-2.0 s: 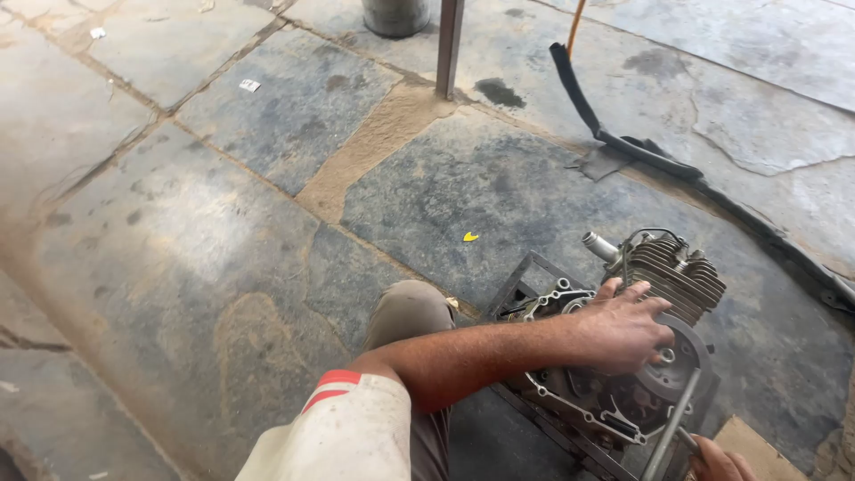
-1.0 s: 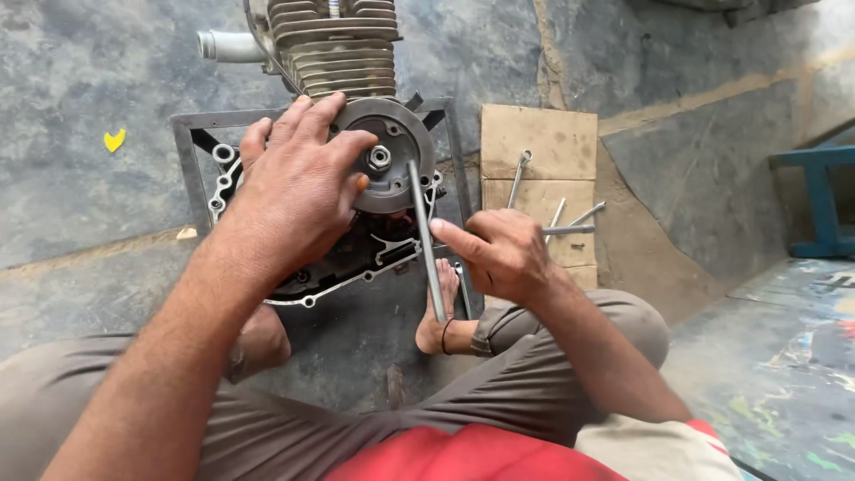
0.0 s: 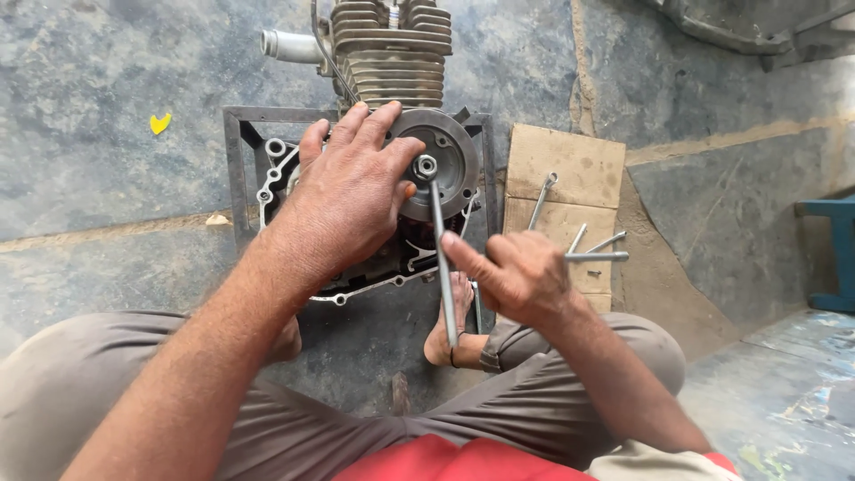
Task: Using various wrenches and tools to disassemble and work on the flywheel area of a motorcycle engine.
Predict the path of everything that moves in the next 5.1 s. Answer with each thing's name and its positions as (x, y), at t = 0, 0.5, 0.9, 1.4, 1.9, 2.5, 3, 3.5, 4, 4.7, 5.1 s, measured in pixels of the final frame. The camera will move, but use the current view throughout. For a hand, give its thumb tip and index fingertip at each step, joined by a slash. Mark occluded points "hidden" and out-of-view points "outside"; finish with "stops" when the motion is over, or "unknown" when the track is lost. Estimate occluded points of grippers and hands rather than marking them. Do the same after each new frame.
steel T-handle socket wrench: (446, 259) (439, 259) (449, 242) (441, 252) (446, 266) (431, 270) (431, 248) (417, 273) (435, 255) (429, 255) (440, 233)
left hand: (407, 190)/(414, 143) (409, 191)/(417, 149) (411, 192)/(409, 160) (407, 190)/(412, 124) (411, 193)/(415, 138) (407, 194)/(416, 139) (403, 195)/(413, 148) (406, 197)/(407, 163) (403, 196)/(419, 141) (404, 194)/(412, 162) (399, 196)/(418, 143)
right hand: (468, 257)/(443, 237) (464, 255)/(443, 231) (469, 250)/(455, 214) (462, 258)/(441, 229) (467, 265)/(446, 238) (452, 269)/(435, 245) (456, 261)/(439, 223) (448, 277)/(423, 250) (450, 273)/(443, 228) (452, 269)/(437, 229) (458, 247)/(449, 207)

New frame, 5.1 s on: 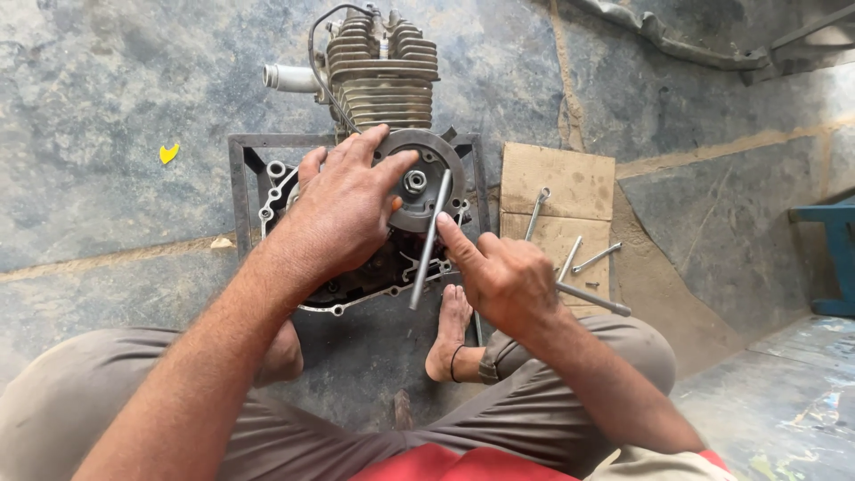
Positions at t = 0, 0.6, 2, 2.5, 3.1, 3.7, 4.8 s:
steel T-handle socket wrench: (433, 239) (420, 258) (412, 263) (414, 267) (416, 259) (402, 275) (415, 254)
left hand: (393, 206)/(409, 156) (393, 208)/(408, 157) (390, 212)/(408, 166) (394, 212)/(407, 164) (391, 210)/(407, 165) (392, 213)/(407, 173) (389, 209)/(410, 163)
right hand: (451, 253)/(441, 214) (445, 262)/(430, 230) (433, 274)/(422, 237) (441, 277)/(425, 242) (439, 272)/(426, 234) (436, 277)/(415, 247) (449, 264)/(426, 229)

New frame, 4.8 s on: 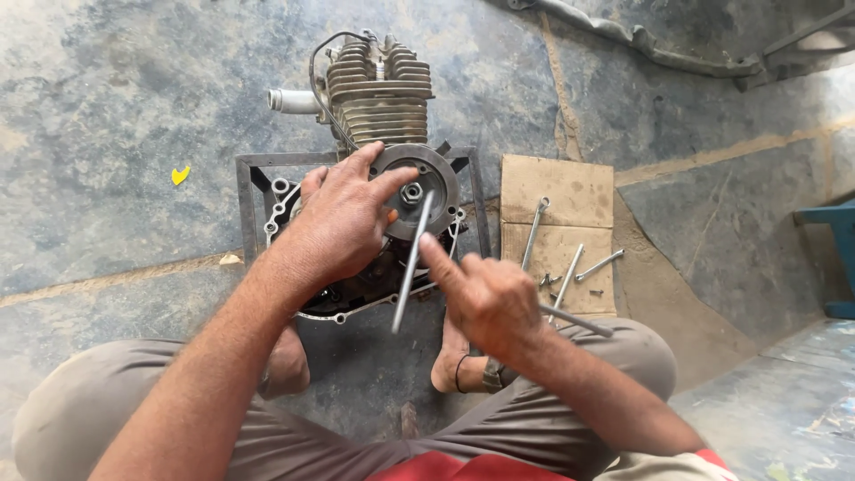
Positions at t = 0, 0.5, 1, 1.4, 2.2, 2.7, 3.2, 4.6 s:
steel T-handle socket wrench: (417, 261) (404, 279) (415, 265) (404, 284) (485, 225) (582, 177) (611, 136) (579, 120)
left hand: (391, 219)/(409, 174) (390, 221)/(405, 180) (393, 217)/(407, 168) (394, 217)/(401, 174) (397, 206)/(407, 172) (405, 200)/(388, 173) (416, 251)/(408, 201) (296, 172)/(293, 153)
right hand: (451, 269)/(426, 235) (436, 280)/(415, 251) (443, 276)/(423, 242) (432, 285)/(410, 257) (494, 237)/(491, 200) (572, 195)/(585, 151) (612, 148)/(592, 128) (583, 129)/(552, 116)

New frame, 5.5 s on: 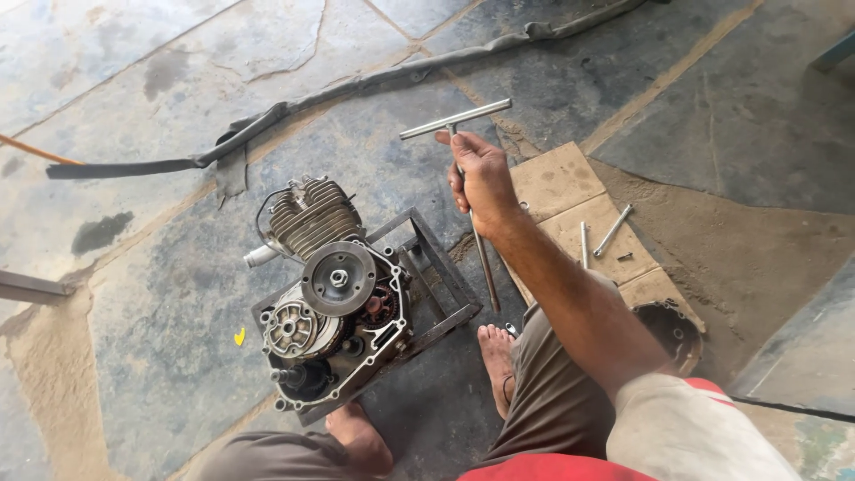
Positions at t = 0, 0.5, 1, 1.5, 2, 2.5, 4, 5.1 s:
steel T-handle socket wrench: (453, 131) (446, 137) (446, 148) (475, 168) (446, 152) (446, 156) (393, 236) (383, 256)
silver hex flange nut: (338, 278) (338, 278) (338, 278) (338, 278) (342, 279) (343, 278) (343, 276) (289, 254)
left hand: (200, 318)/(197, 305) (202, 293)/(197, 283) unknown
right hand: (455, 137)/(435, 139) (449, 146)/(430, 145) (448, 154)/(430, 154) (471, 133)/(450, 135) (454, 155)/(433, 160) (453, 159)/(434, 169) (398, 246)/(379, 224) (395, 260)/(375, 241)

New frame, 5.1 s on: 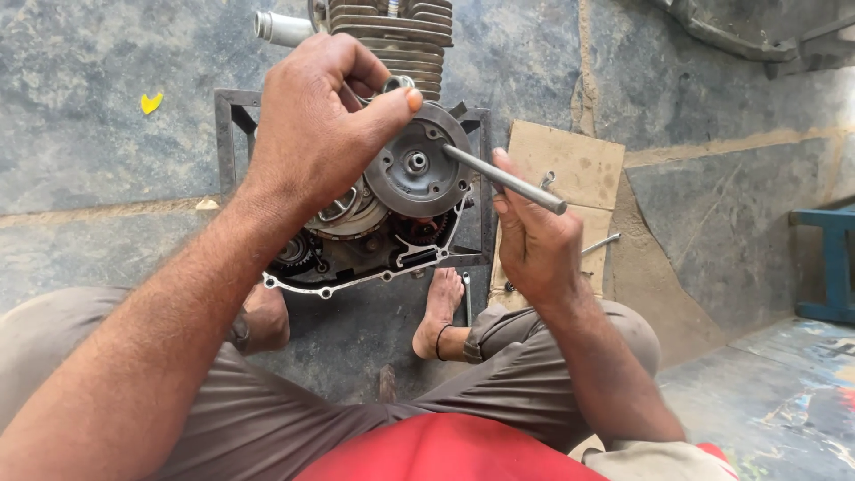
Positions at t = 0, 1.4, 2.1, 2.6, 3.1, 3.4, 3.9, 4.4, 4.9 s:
steel T-handle socket wrench: (500, 182) (500, 177) (569, 136) (603, 119) (612, 104) (635, 92) (614, 78) (614, 94) (607, 100)
silver hex flange nut: (398, 87) (399, 97) (410, 143) (401, 151) hidden hidden hidden (392, 145) (392, 144)
left hand: (409, 99)/(379, 94) (405, 111)/(385, 91) (406, 159)/(409, 128) (380, 166)/(401, 145) (400, 156)/(404, 140) (383, 162)/(406, 155) (405, 155)/(386, 134) (398, 161)/(374, 138) (375, 161)/(368, 141)
right hand: (507, 196)/(510, 159) (497, 189)/(499, 151) (564, 157)/(563, 119) (595, 139)/(596, 100) (601, 130)/(616, 82) (623, 122)/(634, 75) (608, 108)/(607, 69) (611, 122)/(603, 87) (607, 125)/(597, 90)

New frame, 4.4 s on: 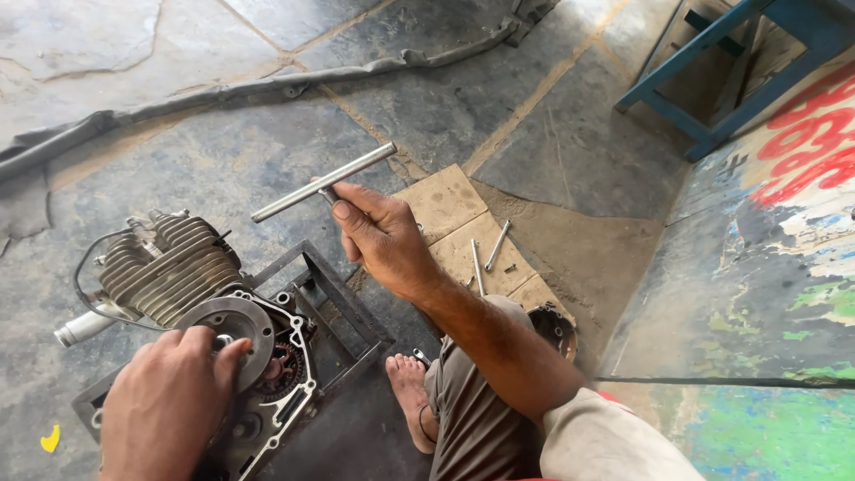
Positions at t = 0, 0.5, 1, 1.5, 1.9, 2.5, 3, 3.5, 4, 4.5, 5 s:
steel T-handle socket wrench: (327, 191) (329, 196) (327, 196) (344, 191) (343, 191) (338, 192) (352, 189) stops
left hand: (239, 347)/(212, 345) (230, 358)/(218, 346) (234, 359)/(238, 336) (234, 344)/(226, 327) (234, 347)/(229, 332) (237, 354)/(237, 332) (234, 350)/(213, 355) (239, 343)/(220, 343) (232, 343)/(217, 334) (218, 347)/(217, 334) (228, 346)/(236, 325)
right hand: (337, 210)/(322, 190) (339, 213)/(323, 193) (339, 210)/(322, 195) (352, 205)/(337, 190) (352, 204)/(336, 188) (348, 204)/(331, 191) (360, 199)/(343, 191) (360, 200)/(342, 192) (355, 200)/(338, 196) (355, 197)/(332, 196) (358, 193)/(330, 200)

